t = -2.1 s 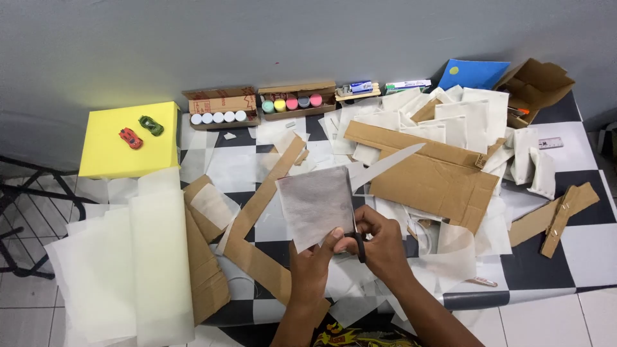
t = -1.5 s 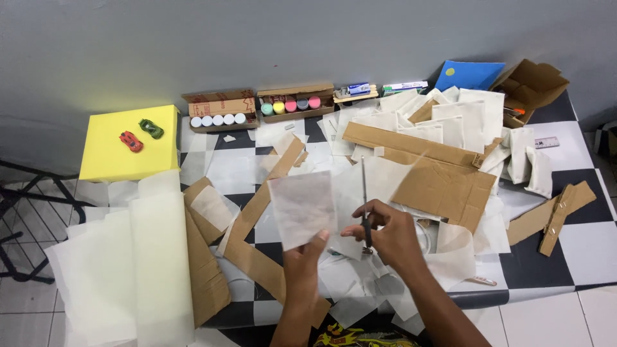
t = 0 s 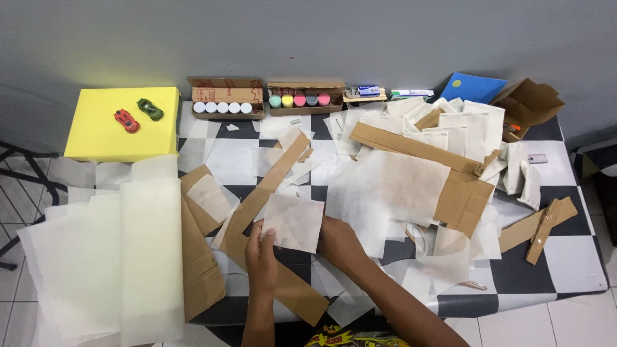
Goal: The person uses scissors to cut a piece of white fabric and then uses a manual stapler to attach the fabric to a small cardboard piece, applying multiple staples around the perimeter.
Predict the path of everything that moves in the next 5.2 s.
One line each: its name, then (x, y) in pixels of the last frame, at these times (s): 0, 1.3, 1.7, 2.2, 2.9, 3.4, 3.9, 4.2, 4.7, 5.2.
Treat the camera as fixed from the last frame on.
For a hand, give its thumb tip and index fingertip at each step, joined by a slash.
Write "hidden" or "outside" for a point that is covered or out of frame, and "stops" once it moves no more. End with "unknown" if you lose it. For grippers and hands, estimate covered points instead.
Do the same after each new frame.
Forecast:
small fabric-covered cardboard square: (293, 223) (327, 222) (302, 196) (294, 194) (296, 182) (308, 185) (319, 191) (322, 195) (326, 201) (329, 201)
black-handled scissors: (322, 228) hidden (316, 240) stops
small green stapler: hidden hidden (351, 249) (351, 249) (344, 228) (323, 225) (331, 225) (353, 217) (361, 221) (365, 222)
large white fabric sheet with cut-out corner: (388, 193) (388, 193) (387, 194) (405, 180) (413, 178) stops
left hand: (270, 230)/(277, 221) (302, 223)/(307, 233) (296, 224)/(294, 217) (294, 222)/(286, 212) (299, 213)/(298, 205) (308, 220)/(308, 214) (318, 224)/(318, 219) (321, 229)/(322, 228) (324, 233)/(323, 225) (327, 235)/(326, 224)
right hand: (324, 240)/(323, 236) (358, 207)/(377, 176) (362, 221)/(369, 197) (413, 197)/(411, 190) (343, 236)/(347, 227) (329, 231)/(326, 227) (335, 231)/(333, 227) (353, 222)/(346, 214) (361, 224)/(356, 223) (365, 226)/(361, 222)

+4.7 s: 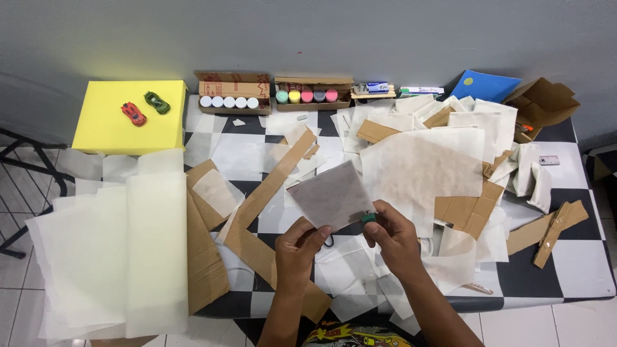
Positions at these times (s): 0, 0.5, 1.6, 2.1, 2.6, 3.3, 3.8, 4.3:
small fabric-covered cardboard square: (332, 197) (335, 197) (328, 179) (328, 178) (331, 179) (330, 183) stops
small green stapler: (367, 218) (371, 219) (331, 205) (337, 202) (336, 205) (337, 212) (340, 215) (339, 217)
left hand: (329, 230)/(328, 222) (332, 231)/(331, 221) (320, 199)/(316, 201) (320, 199)/(316, 201) (322, 203)/(319, 201) (322, 206)/(318, 206) (323, 206)/(320, 207) (324, 210)/(320, 212)
right hand: (367, 221)/(362, 220) (371, 223)/(367, 219) (330, 208)/(333, 209) (334, 204)/(335, 205) (333, 206)/(340, 210) (332, 211)/(335, 215) (335, 214)/(337, 215) (336, 214)/(337, 216)

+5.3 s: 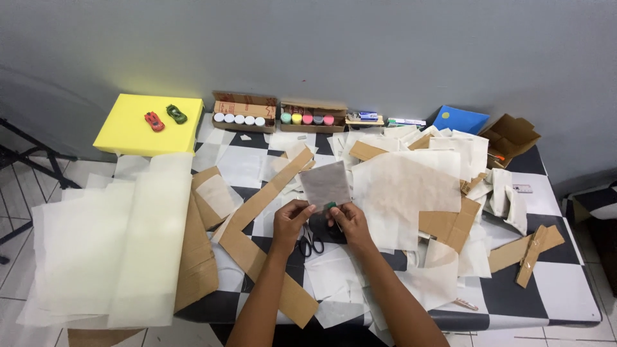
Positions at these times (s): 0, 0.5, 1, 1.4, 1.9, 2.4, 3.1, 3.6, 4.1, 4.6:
small green stapler: (330, 206) (330, 207) (331, 208) (329, 208) (320, 216) (317, 217) (317, 217) (316, 216) (318, 215) (331, 206)
right hand: (331, 208)/(330, 214) (330, 208)/(329, 215) (330, 208)/(329, 216) (330, 208)/(328, 215) (316, 219)/(322, 222) (317, 216)/(323, 223) (317, 219)/(322, 226) (317, 218)/(322, 225) (317, 215)/(323, 227) (332, 208)/(328, 208)

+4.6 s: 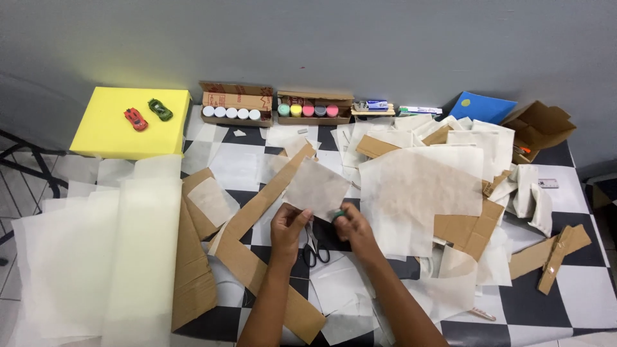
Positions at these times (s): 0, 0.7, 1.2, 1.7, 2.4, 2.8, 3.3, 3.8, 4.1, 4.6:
small fabric-covered cardboard square: (316, 190) (330, 197) (317, 191) (321, 194) stops
small green stapler: (336, 214) (365, 204) (332, 217) stops
left hand: (310, 209)/(305, 211) (320, 213)/(316, 214) (314, 210)/(309, 207) (320, 213)/(314, 210) stops
right hand: (337, 216)/(333, 215) (341, 204)/(343, 203) (334, 218)/(331, 225) (332, 221)/(335, 220) (330, 220)/(330, 211) (331, 215)/(331, 206) stops

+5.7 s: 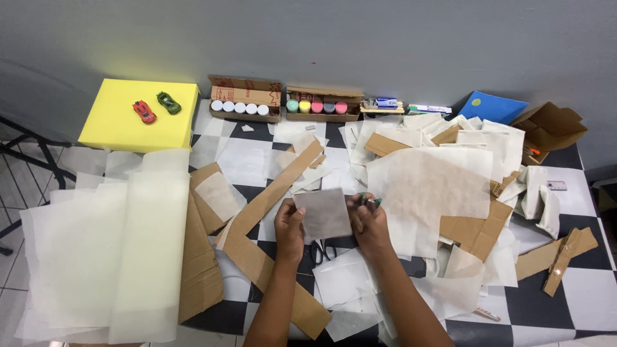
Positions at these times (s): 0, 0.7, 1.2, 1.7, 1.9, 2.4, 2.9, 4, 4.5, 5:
small fabric-covered cardboard square: (323, 214) (331, 193) (316, 187) (316, 188) (321, 193) stops
small green stapler: (367, 201) (371, 205) (360, 205) (341, 207) (346, 206) (331, 215) stops
left hand: (305, 207)/(305, 206) (336, 215)/(324, 210) (322, 208)/(311, 198) (321, 214)/(308, 197) (323, 215)/(313, 201) stops
right hand: (359, 204)/(355, 198) (349, 201)/(356, 205) (349, 205)/(344, 202) (342, 209)/(335, 207) (346, 208)/(339, 200) (330, 219)/(334, 220) (332, 217)/(332, 215) stops

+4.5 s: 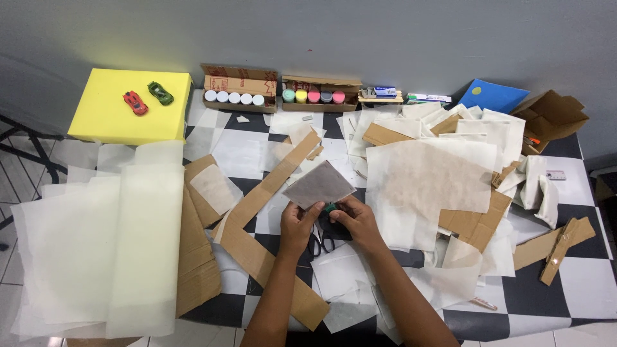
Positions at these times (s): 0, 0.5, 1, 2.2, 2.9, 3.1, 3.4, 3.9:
small fabric-covered cardboard square: (319, 186) (319, 187) (319, 187) (283, 183) stops
left hand: (320, 205)/(315, 193) (321, 205)/(314, 193) (320, 206)/(314, 192) (301, 195)/(287, 177) (301, 195)/(283, 176) (300, 195)/(282, 176) (300, 197)/(282, 177) (301, 194)/(286, 173)
right hand: (332, 211)/(330, 206) (330, 212)/(331, 207) (332, 209)/(331, 207) (325, 208)/(327, 185) stops

